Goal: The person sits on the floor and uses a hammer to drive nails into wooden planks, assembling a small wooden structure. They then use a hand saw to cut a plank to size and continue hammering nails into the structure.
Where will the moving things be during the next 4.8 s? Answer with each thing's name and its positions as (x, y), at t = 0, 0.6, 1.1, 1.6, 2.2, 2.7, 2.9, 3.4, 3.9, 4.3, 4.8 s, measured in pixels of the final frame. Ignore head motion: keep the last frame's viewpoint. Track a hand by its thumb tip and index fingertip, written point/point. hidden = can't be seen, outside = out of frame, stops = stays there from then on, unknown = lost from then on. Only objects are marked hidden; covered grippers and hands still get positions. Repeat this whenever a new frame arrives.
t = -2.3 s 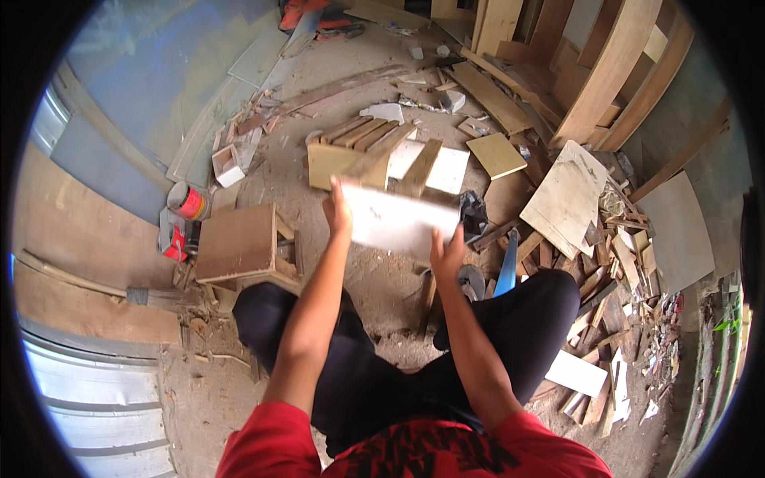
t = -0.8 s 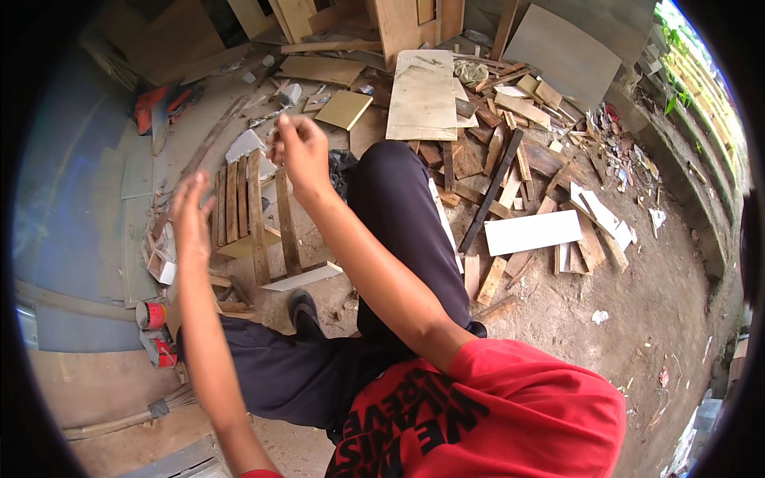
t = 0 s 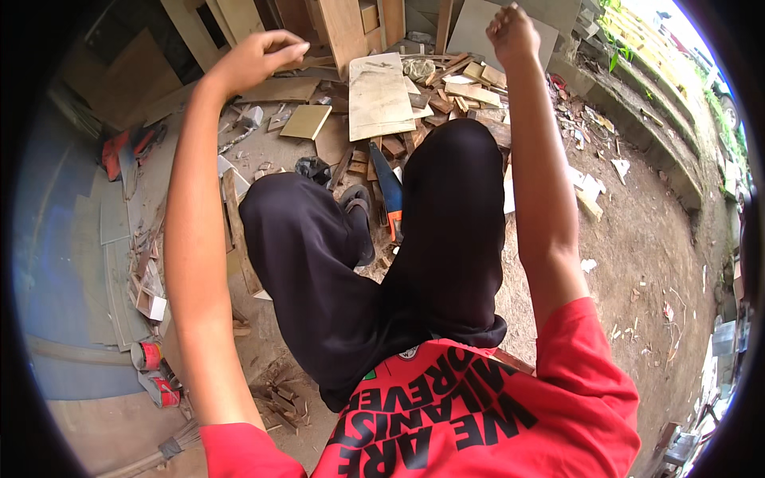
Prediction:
long black strip: (442, 134) (442, 134) (457, 132) (467, 117) (423, 89) (462, 119) stops
brown plank with nail holes: (409, 151) (409, 151) (409, 151) (409, 151) (409, 151) (407, 146) (415, 143) (442, 137) (360, 146) (356, 165) (357, 160)
long weathered wooden batten: hidden hidden (424, 163) (424, 163) (424, 163) (424, 163) (424, 163) (424, 163) (424, 163) (427, 177) (434, 180)
left hand: (304, 50)/(303, 49) (316, 117)/(315, 117) (363, 153)/(358, 150) (366, 150)/(365, 146) (393, 154)/(392, 150) (381, 161)/(380, 161) (374, 162)/(373, 162) (374, 160)/(374, 161) (369, 153)/(369, 156) (359, 164)/(360, 170) (361, 162)/(359, 166)
right hand: (512, 6)/(507, 9) (438, 121)/(439, 130) (451, 161)/(471, 164) (467, 126)/(473, 129) (410, 106)/(420, 105) (401, 168)/(417, 160) (419, 164)/(422, 165) (465, 161)/(444, 166) (396, 161)/(399, 156) (424, 184)/(428, 172) (446, 183)/(452, 174)

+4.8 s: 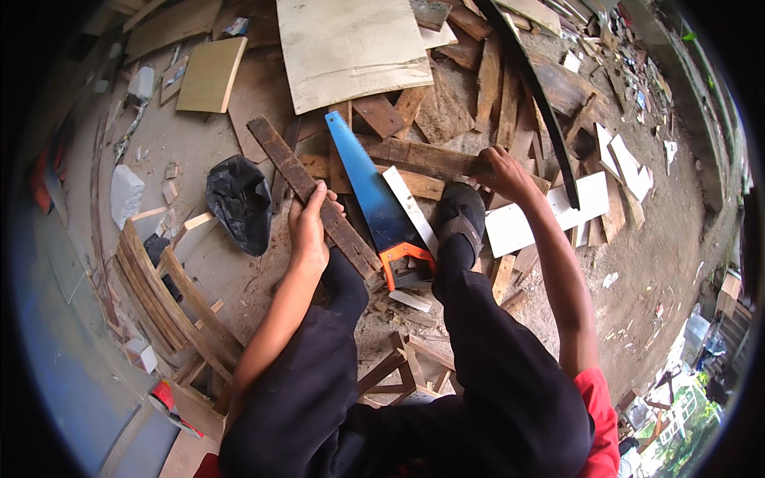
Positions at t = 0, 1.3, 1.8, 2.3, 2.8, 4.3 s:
brown plank with nail holes: (314, 197) (162, 267) (127, 368) (242, 304) (243, 292) (231, 287)
long weathered wooden batten: (452, 164) (399, 200) stops
right hand: (474, 179)/(483, 157) (155, 301)/(193, 213) (140, 408)/(128, 357) (266, 331)/(270, 311) (282, 332)/(289, 312) (275, 330)/(279, 322)

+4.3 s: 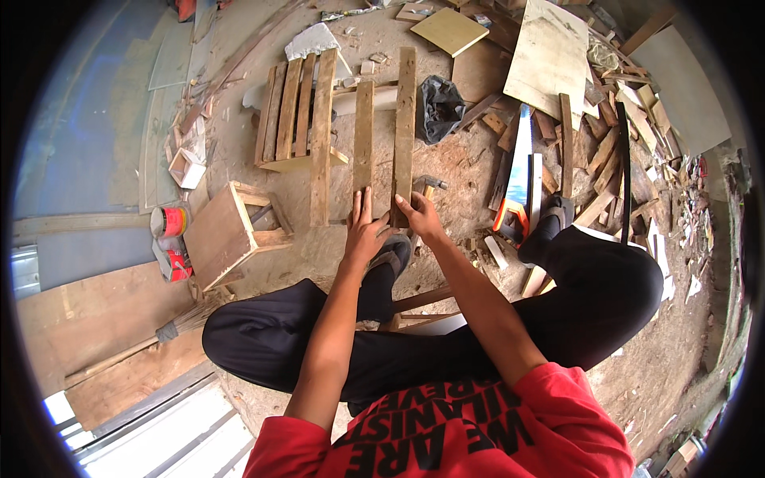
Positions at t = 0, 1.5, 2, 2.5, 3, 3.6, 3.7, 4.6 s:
right hand: (398, 195)/(397, 198) (392, 211)/(403, 204) (401, 199)/(402, 200) stops

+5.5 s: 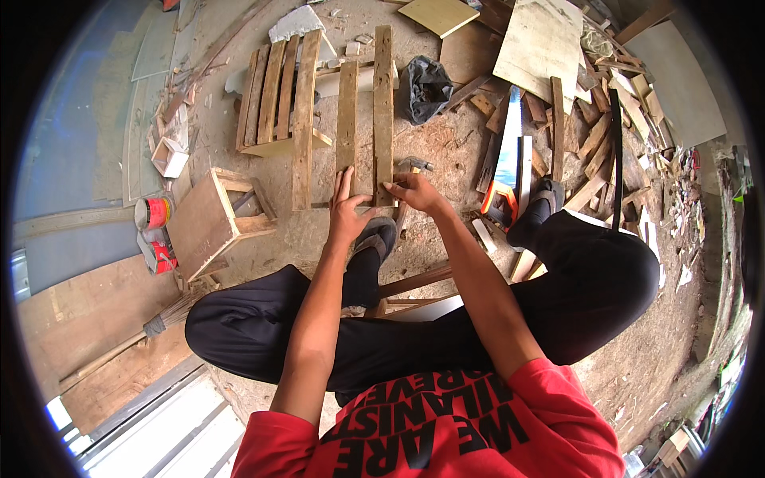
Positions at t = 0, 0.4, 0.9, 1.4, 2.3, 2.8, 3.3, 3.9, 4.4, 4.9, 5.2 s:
blue hand saw with orange handle: (506, 158) (506, 158) (506, 158) (506, 158) (506, 158) (506, 158) (506, 158) (503, 160) (509, 127) outside (440, 35)
left hand: (377, 211)/(370, 200) (377, 210)/(369, 200) (369, 202)/(366, 190) (377, 167)/(367, 150) (398, 164)/(375, 133) (321, 165)/(304, 160) (376, 168)/(351, 150) (361, 176)/(342, 163) (397, 156)/(375, 142) (403, 140)/(373, 123) (407, 104)/(383, 81)
right hand: (385, 187)/(388, 181) (382, 196)/(383, 185) (381, 203)/(385, 192) (415, 181)/(422, 183) (482, 217)/(500, 209) (478, 194)/(495, 191) (454, 209)/(470, 203) (488, 212)/(496, 202) (492, 150)/(508, 155) outside (488, 14)/(502, 35)

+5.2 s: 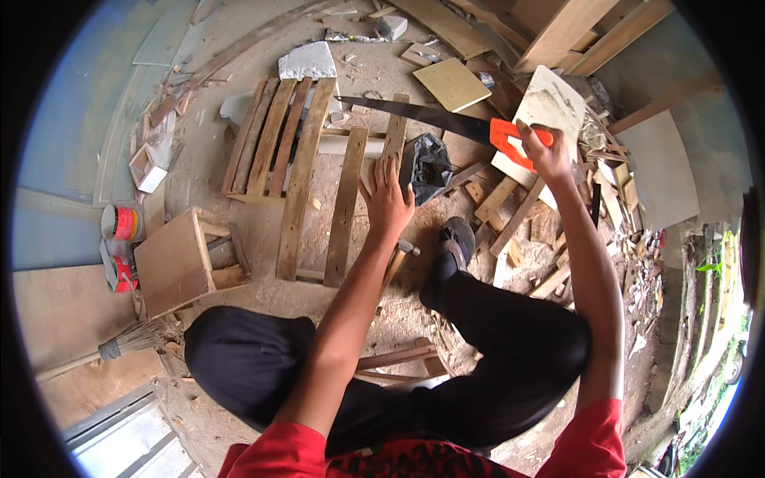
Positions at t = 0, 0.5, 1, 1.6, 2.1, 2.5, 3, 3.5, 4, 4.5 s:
blue hand saw with orange handle: (460, 123) (432, 140) (434, 137) (441, 142) (442, 141) (445, 143) (443, 146) (445, 148) (447, 151) (455, 154)
left hand: (409, 186)/(392, 158) (399, 171)/(390, 145) (397, 171)/(390, 144) (397, 174)/(390, 147) (397, 171)/(391, 141) stops
right hand: (521, 122)/(524, 142) (485, 134)/(492, 153) (477, 136)/(483, 151) (484, 140)/(488, 152) (488, 135)/(495, 150) (495, 139)/(506, 154) (494, 141)/(502, 156) (500, 141)/(506, 159) (505, 144)/(511, 159) (512, 145)/(521, 163)

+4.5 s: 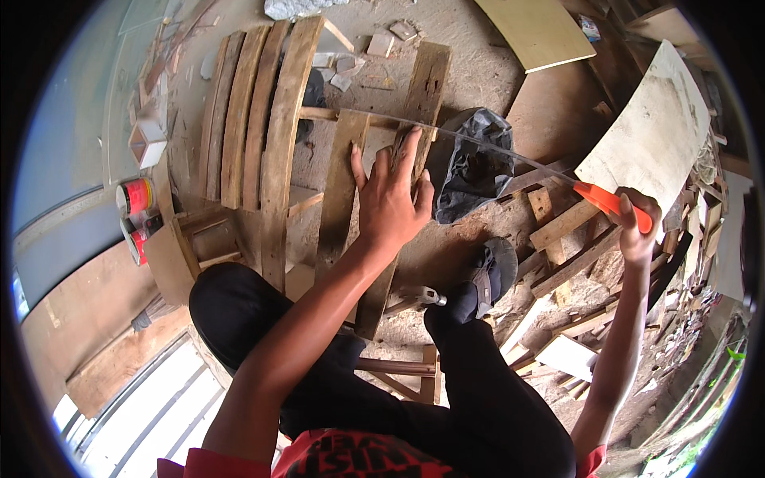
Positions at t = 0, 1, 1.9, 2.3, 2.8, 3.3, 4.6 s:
slatted wooden frame with white end boards: (308, 179) (308, 179) (308, 179) (308, 179) (308, 179) (308, 179) (336, 199)
brown plank with nail holes: (400, 185) (401, 185) (398, 185) (399, 192) (400, 182) (348, 207) (350, 218)
blue hand saw with orange handle: (520, 158) (521, 153) (528, 163) (582, 100) hidden outside (494, 343)
left hand: (422, 178)/(413, 130) (421, 178)/(413, 130) (422, 176)/(413, 130) (425, 175)/(402, 125) (427, 183)/(395, 123) (385, 265)/(405, 216) (365, 264)/(354, 264)
right hand: (615, 190)/(616, 215) (612, 188)/(609, 207) (613, 199)/(611, 214) (656, 202)/(624, 217) unknown

